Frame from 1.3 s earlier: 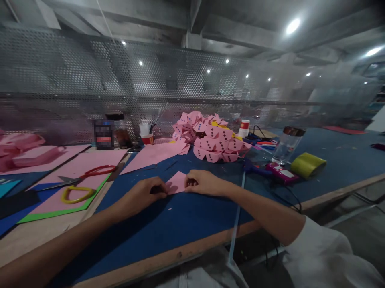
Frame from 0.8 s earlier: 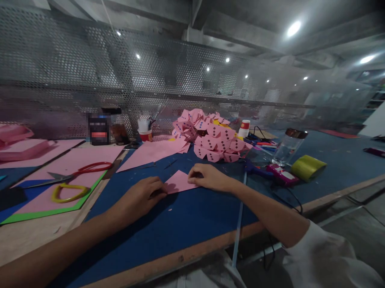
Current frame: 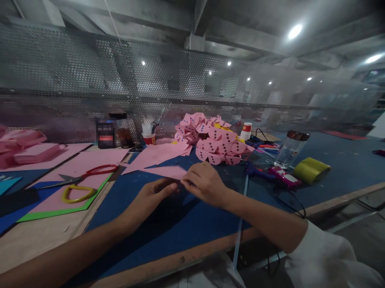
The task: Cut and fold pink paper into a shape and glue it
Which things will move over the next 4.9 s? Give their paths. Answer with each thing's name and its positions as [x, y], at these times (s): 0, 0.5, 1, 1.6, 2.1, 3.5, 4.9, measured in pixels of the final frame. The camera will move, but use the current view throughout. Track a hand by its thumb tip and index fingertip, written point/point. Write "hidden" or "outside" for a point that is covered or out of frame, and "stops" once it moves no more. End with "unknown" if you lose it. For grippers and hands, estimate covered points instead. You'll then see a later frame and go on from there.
folded pink paper triangle: [173, 172] [178, 178] [169, 176] [176, 207] [179, 198] [177, 204] [175, 196]
left hand: [178, 185]/[181, 183] [176, 181]/[171, 188] [170, 174]/[166, 178] [178, 195]/[178, 193] [166, 190]/[171, 189] [170, 200]/[171, 198] [171, 199]/[169, 203]
right hand: [184, 180]/[185, 181] [189, 169]/[190, 156] [195, 168]/[185, 165] [183, 186]/[179, 183] [189, 181]/[187, 182] [180, 218]/[182, 207] [181, 196]/[180, 193]

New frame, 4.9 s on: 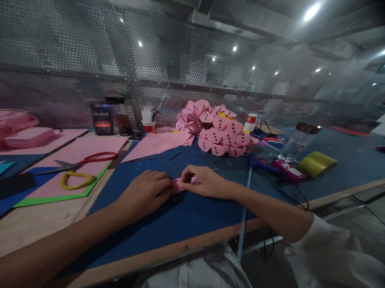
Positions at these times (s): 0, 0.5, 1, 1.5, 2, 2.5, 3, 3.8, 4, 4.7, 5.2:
left hand: [174, 189]/[172, 192] [174, 193]/[176, 188] [174, 196]/[175, 192] [174, 196]/[177, 191] [173, 200]/[176, 193] [173, 201]/[176, 195] [174, 201]/[176, 194] [173, 200]/[178, 195] [173, 197]/[176, 194] [176, 187]/[175, 190] [173, 188]/[175, 189]

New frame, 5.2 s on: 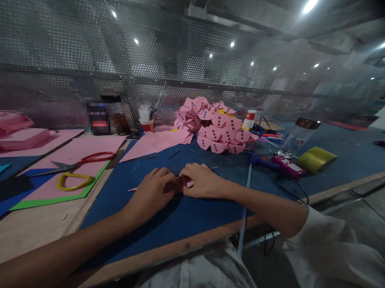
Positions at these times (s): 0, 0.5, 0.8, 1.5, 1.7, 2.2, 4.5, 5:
folded pink paper triangle: [181, 184] [183, 184] [183, 185] [183, 186] [183, 186] [184, 184] [162, 174] [156, 163]
scissors with red and yellow handles: [75, 169] [75, 169] [75, 169] [75, 169] [75, 169] [75, 169] [97, 106] [196, 122]
left hand: [172, 187]/[174, 188] [177, 187]/[176, 186] [173, 189]/[176, 186] [167, 192]/[174, 186] [168, 192]/[175, 186] [172, 191]/[178, 186] [166, 172]/[161, 175] [161, 164]/[151, 170]
right hand: [184, 187]/[183, 183] [188, 187]/[184, 183] [192, 187]/[182, 183] [201, 185]/[183, 185] [201, 184]/[184, 185] [188, 176]/[187, 175] [118, 117]/[123, 118] [209, 134]/[205, 123]

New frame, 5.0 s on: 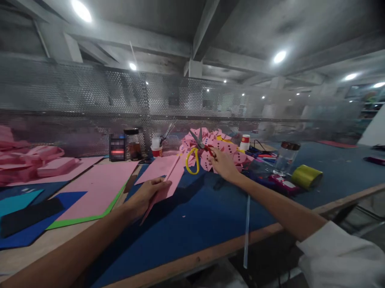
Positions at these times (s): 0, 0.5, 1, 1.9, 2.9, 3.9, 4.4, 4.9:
folded pink paper triangle: [170, 182] [175, 186] [180, 189] [185, 190] [170, 176] [167, 174] [171, 177] [171, 176]
scissors with red and yellow handles: [200, 148] [209, 156] [203, 167] [202, 170] [198, 182] [200, 187] [199, 190] [199, 191]
left hand: [174, 183]/[165, 189] [177, 189]/[169, 191] [182, 191]/[173, 194] [184, 190]/[180, 188] [173, 179]/[165, 178] [168, 176]/[163, 176] [171, 182]/[167, 182] [172, 182]/[167, 183]
right hand: [210, 157]/[207, 148] [208, 164]/[206, 164] [198, 181]/[201, 176] [198, 184]/[201, 179] [202, 193]/[200, 187] [203, 197]/[205, 194] [203, 199]/[204, 198] [203, 199]/[205, 198]

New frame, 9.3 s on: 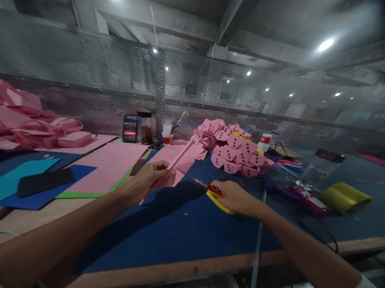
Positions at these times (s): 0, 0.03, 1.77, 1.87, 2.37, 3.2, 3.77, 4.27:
folded pink paper triangle: [176, 167] [176, 167] [178, 199] [183, 197] [187, 199] [188, 205] stops
scissors with red and yellow handles: [207, 187] [207, 187] [87, 178] stops
left hand: [176, 175]/[169, 174] [176, 174]/[169, 173] [184, 185]/[187, 181] [188, 194]/[185, 193] [188, 201]/[186, 194] [179, 205]/[188, 203] [176, 206]/[187, 210] [180, 203]/[188, 207]
right hand: [214, 196]/[212, 193] [214, 196]/[212, 193] [111, 170]/[113, 169] [138, 161]/[136, 162] [201, 211]/[200, 202] [198, 210]/[201, 206] [196, 209]/[198, 209] [197, 204]/[199, 208]

